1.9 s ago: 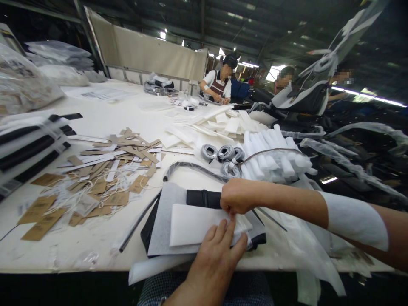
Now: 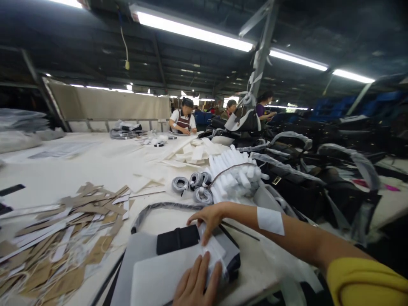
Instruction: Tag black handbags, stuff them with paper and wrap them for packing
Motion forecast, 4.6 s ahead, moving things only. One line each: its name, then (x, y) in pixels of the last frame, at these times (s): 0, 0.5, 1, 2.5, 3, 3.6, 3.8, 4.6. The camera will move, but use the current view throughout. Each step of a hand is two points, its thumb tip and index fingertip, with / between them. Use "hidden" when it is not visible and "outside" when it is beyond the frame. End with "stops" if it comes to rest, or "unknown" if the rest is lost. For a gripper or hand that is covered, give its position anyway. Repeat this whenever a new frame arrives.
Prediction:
black handbag with white padding: (178, 262) (177, 264) (175, 266) (171, 266) (171, 266) (169, 255) (170, 253) (167, 252)
translucent white wrapping strip: hidden hidden hidden hidden hidden hidden (274, 244) (261, 296)
right hand: (207, 249)/(188, 227) (199, 232)/(188, 227) (197, 228)/(192, 225) (206, 303)/(203, 288) outside/(178, 292) (263, 248)/(253, 234) (269, 239)/(261, 237) (262, 300)/(248, 293)

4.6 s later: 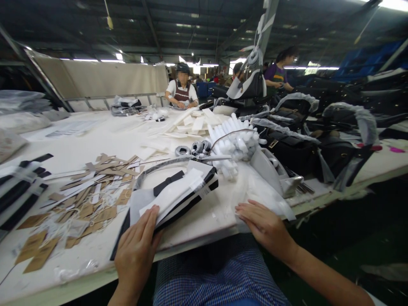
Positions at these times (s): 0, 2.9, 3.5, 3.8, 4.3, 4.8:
black handbag with white padding: (173, 194) (178, 206) (189, 208) (189, 205) stops
translucent white wrapping strip: (244, 218) hidden (151, 212) (170, 222) (176, 229) (178, 221)
left hand: (158, 227)/(156, 209) (175, 237)/(183, 220) (180, 239)/(187, 222) (182, 242)/(186, 225) (180, 245)/(182, 231) (180, 248)/(183, 231)

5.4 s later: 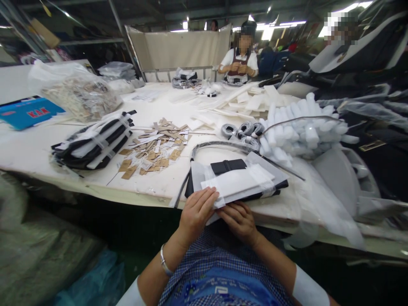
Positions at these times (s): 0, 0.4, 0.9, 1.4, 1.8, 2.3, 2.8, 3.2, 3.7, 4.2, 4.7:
black handbag with white padding: (233, 181) (234, 180) (233, 180) (231, 177) (229, 176) (227, 174) (227, 174) (228, 181) (226, 179) (231, 181) (231, 180)
translucent white wrapping strip: (217, 204) (217, 237) (226, 233) (222, 214) (224, 202) (216, 192) (210, 186) (210, 183) stops
right hand: (226, 217)/(217, 214) (222, 229)/(213, 227) (235, 231)/(221, 229) (228, 207)/(215, 203) (226, 195)/(216, 192) (221, 186)/(215, 188) (214, 186)/(218, 188) (212, 178)/(214, 170) (268, 172)/(263, 169) (374, 176)/(374, 188) outside/(405, 184)

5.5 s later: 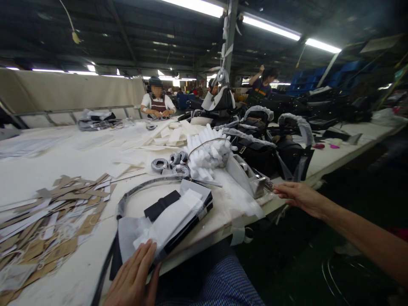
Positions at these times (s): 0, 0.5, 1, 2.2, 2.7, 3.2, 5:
right hand: (273, 187)/(273, 189) (276, 200)/(273, 199) (232, 219)/(225, 216) (147, 230)/(145, 229) (152, 232)/(144, 225) (138, 227)/(144, 216) (196, 216)/(175, 214)

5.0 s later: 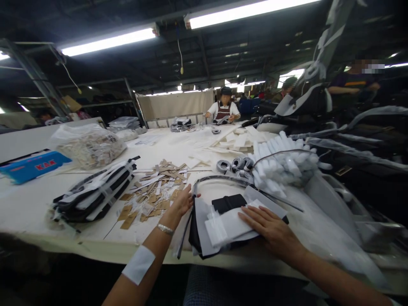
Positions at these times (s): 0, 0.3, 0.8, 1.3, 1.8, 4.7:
black handbag with white padding: (233, 221) (221, 215) (218, 205) (214, 199) (214, 224) (224, 223)
translucent white wrapping strip: (216, 229) (207, 231) hidden hidden hidden hidden
coiled wrapped shoulder strap: (223, 166) (223, 166) (223, 166) (230, 150) (221, 190) (196, 180)
left hand: (194, 181)/(197, 184) (177, 164)/(179, 170) (164, 186)/(177, 192) (169, 183)/(181, 191) (191, 161)/(191, 175) (200, 171)/(199, 171)
right hand: (261, 227)/(240, 215) (249, 228)/(235, 213) (230, 147)/(232, 152) (228, 154)/(229, 153) (228, 185)/(226, 201) (341, 215)/(329, 206)

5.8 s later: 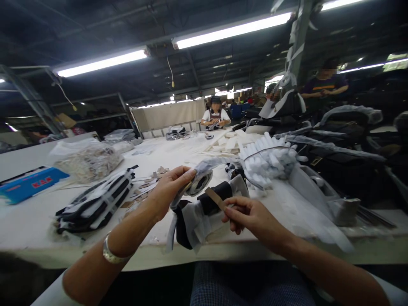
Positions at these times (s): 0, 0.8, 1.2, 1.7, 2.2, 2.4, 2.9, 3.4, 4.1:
black handbag with white padding: (207, 212) (207, 219) (205, 218) (206, 217) (205, 220) (207, 220) (207, 221) stops
coiled wrapped shoulder strap: (200, 179) (203, 179) (207, 176) (206, 175) (207, 176) (207, 176) (208, 176) (208, 177) (212, 181)
brown cardboard strip: (215, 198) (204, 194) (205, 190) (201, 189) (200, 183) (200, 180) (200, 179) (207, 184) (203, 184)
left hand: (197, 171)/(196, 178) (199, 181)/(200, 182) (203, 183)/(203, 182) (203, 179)/(198, 169) (203, 182)/(203, 170) (203, 183)/(205, 173) (205, 185)/(208, 177) (204, 184)/(208, 185) (209, 192)/(209, 189)
right hand: (225, 209)/(222, 208) (205, 191)/(201, 188) (208, 183)/(204, 185) (207, 184)/(202, 183) (207, 186)/(203, 187) (207, 186)/(200, 184) (209, 188)/(208, 196) (226, 191)/(216, 189) (211, 192)/(207, 189)

